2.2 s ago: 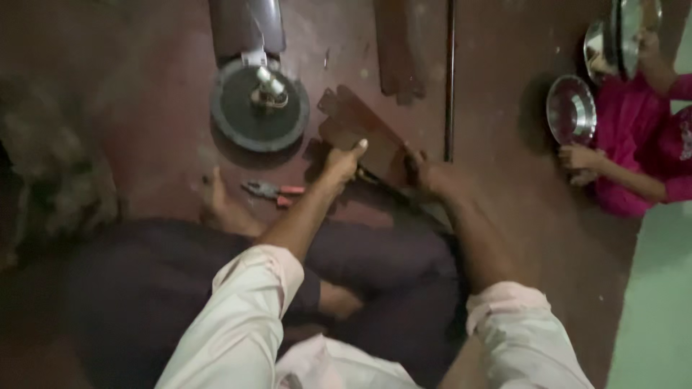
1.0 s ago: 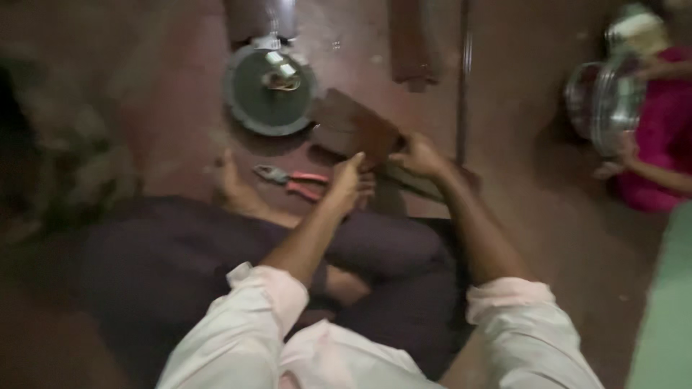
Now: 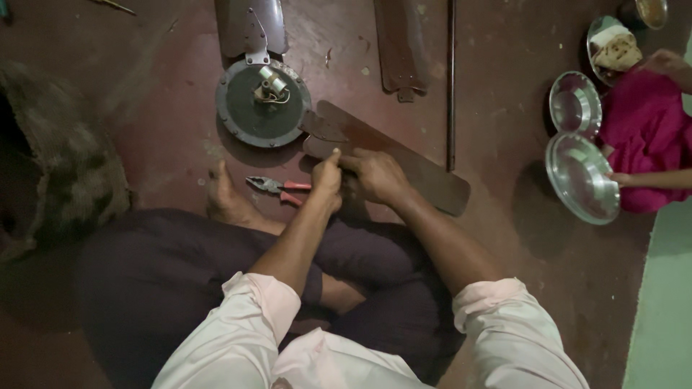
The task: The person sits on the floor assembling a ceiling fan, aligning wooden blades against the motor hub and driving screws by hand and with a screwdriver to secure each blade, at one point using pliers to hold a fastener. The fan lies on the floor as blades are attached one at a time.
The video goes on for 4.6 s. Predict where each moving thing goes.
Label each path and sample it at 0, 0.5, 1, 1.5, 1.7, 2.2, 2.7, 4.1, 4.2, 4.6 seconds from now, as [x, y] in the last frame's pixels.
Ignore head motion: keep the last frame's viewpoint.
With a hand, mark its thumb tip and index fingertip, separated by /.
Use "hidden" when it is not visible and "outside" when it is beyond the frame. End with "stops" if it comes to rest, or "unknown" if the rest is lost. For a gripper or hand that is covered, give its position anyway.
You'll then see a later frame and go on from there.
brown fan blade: [389, 160] [388, 161] [385, 160] [395, 171] [403, 175] [412, 181] [415, 184] stops
left hand: [335, 147]/[351, 155] [327, 165]/[331, 183] [330, 141]/[336, 157] [341, 150]/[344, 170] [346, 156]/[350, 174] [354, 165]/[361, 179] [358, 184]/[363, 181] [361, 186]/[363, 185] [362, 184]/[363, 182] [362, 178]/[366, 183]
right hand: [346, 182]/[342, 164] [354, 169]/[351, 156] [361, 166]/[361, 154] [346, 134]/[345, 123] [338, 134]/[339, 124] [339, 137]/[339, 128] [340, 144]/[341, 136] [337, 139]/[345, 137] [334, 138]/[346, 137] [335, 139]/[351, 138]

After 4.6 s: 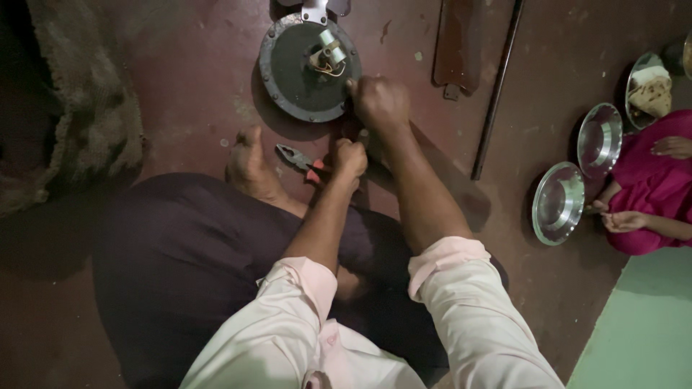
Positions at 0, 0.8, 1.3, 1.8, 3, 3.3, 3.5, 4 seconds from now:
brown fan blade: [417, 158] [424, 160] [431, 160] [430, 159] [431, 162] [432, 161] [429, 161] [426, 159]
left hand: [363, 134]/[365, 141] [371, 146]/[370, 151] [375, 136]/[374, 152] [380, 123]/[377, 152] [376, 142]/[377, 142] [375, 140]/[375, 142] [372, 138]/[371, 141] [373, 133]/[373, 143]
right hand: [347, 81]/[364, 85] [381, 92]/[383, 80] [375, 93]/[377, 85] [373, 95]/[372, 88] [369, 97]/[369, 87] stops

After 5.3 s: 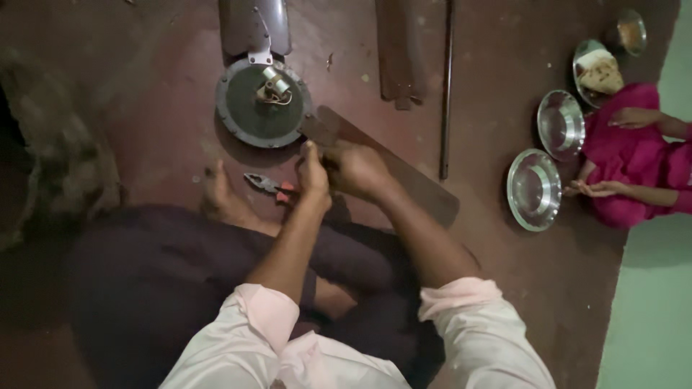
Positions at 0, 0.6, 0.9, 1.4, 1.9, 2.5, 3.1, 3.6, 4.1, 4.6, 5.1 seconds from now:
brown fan blade: [384, 169] [376, 165] [374, 166] [373, 173] [380, 177] [378, 183] [378, 186] [380, 190] [383, 193] stops
left hand: [307, 138]/[325, 145] [306, 143]/[307, 153] [321, 156]/[317, 167] [322, 155]/[319, 153] [309, 159]/[307, 155] [309, 169]/[312, 161] [304, 168]/[309, 162] [306, 179]/[304, 171] [309, 184]/[305, 172] [306, 184]/[306, 169] [309, 179]/[310, 169]
right hand: [328, 171]/[317, 151] [334, 159]/[337, 145] [337, 152]/[338, 142] [312, 135]/[311, 125] [308, 136]/[305, 129] [288, 141]/[291, 134] [287, 145]/[285, 138] [287, 148]/[286, 140] [281, 144]/[294, 146] [277, 148]/[288, 143] [292, 156]/[284, 140]

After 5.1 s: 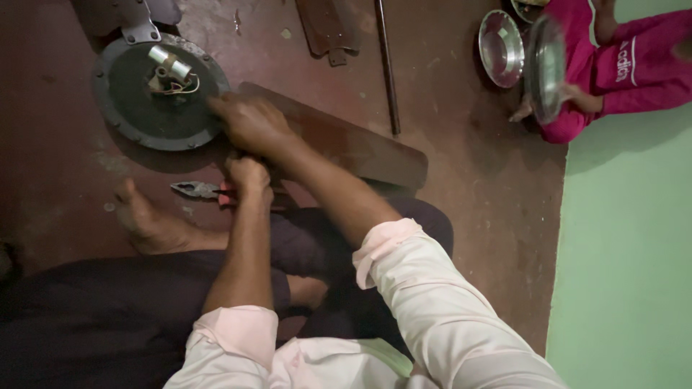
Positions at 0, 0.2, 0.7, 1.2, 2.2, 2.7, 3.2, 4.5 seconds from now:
left hand: [248, 139]/[247, 127] [246, 138]/[248, 128] [246, 139]/[244, 126] [255, 138]/[250, 124] [243, 116]/[262, 115] [265, 128]/[269, 127] [266, 131]/[266, 121] [268, 133]/[269, 126]
right hand: [219, 115]/[204, 98] [222, 114]/[209, 98] [222, 112]/[209, 92] [231, 116]/[231, 106] [247, 100]/[243, 91] [252, 107]/[246, 96] [241, 109]/[236, 103] [220, 112]/[236, 99]

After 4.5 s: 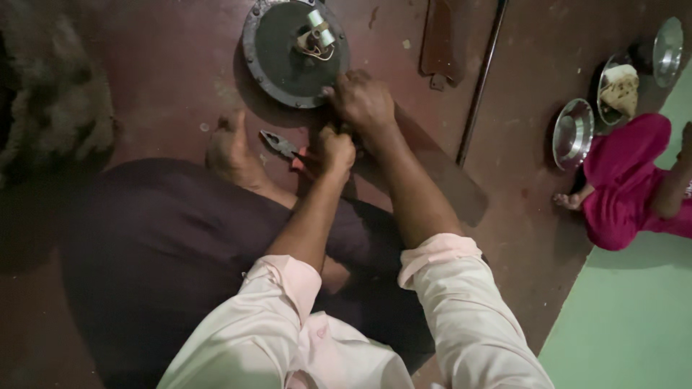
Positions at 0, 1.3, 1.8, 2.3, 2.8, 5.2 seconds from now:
brown fan blade: [416, 157] [413, 152] [407, 146] [402, 142] [407, 148] [460, 179]
brown fan blade: [444, 39] [444, 39] [444, 39] [444, 39] [444, 39] [196, 9]
left hand: [348, 123]/[351, 117] [342, 125]/[345, 113] [338, 121]/[341, 115] [332, 115]/[315, 111] [308, 6]/outside [54, 111]/outside
right hand: [324, 88]/[342, 83] [323, 86]/[341, 83] [329, 86]/[335, 81] [396, 126]/[408, 114] [362, 151]/[383, 111] [419, 42]/[410, 33]

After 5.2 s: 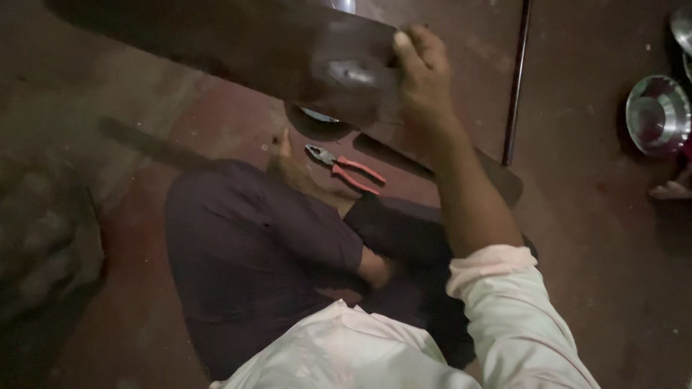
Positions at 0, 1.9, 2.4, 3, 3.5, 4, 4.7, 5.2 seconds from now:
brown fan blade: [232, 49] hidden [193, 116] [210, 108] [209, 109] [212, 108] [210, 109] [201, 110]
round grey fan motor hub: [324, 111] [392, 85] [391, 76] [393, 72] [392, 72] [393, 71] [396, 70] [390, 75]
right hand: [403, 40]/[399, 36] [428, 60]/[433, 67] [417, 120]/[422, 111] [353, 116]/[361, 89] [357, 108]/[364, 99] [366, 99]/[367, 98] [365, 108]/[366, 90] [432, 180]/[441, 180]

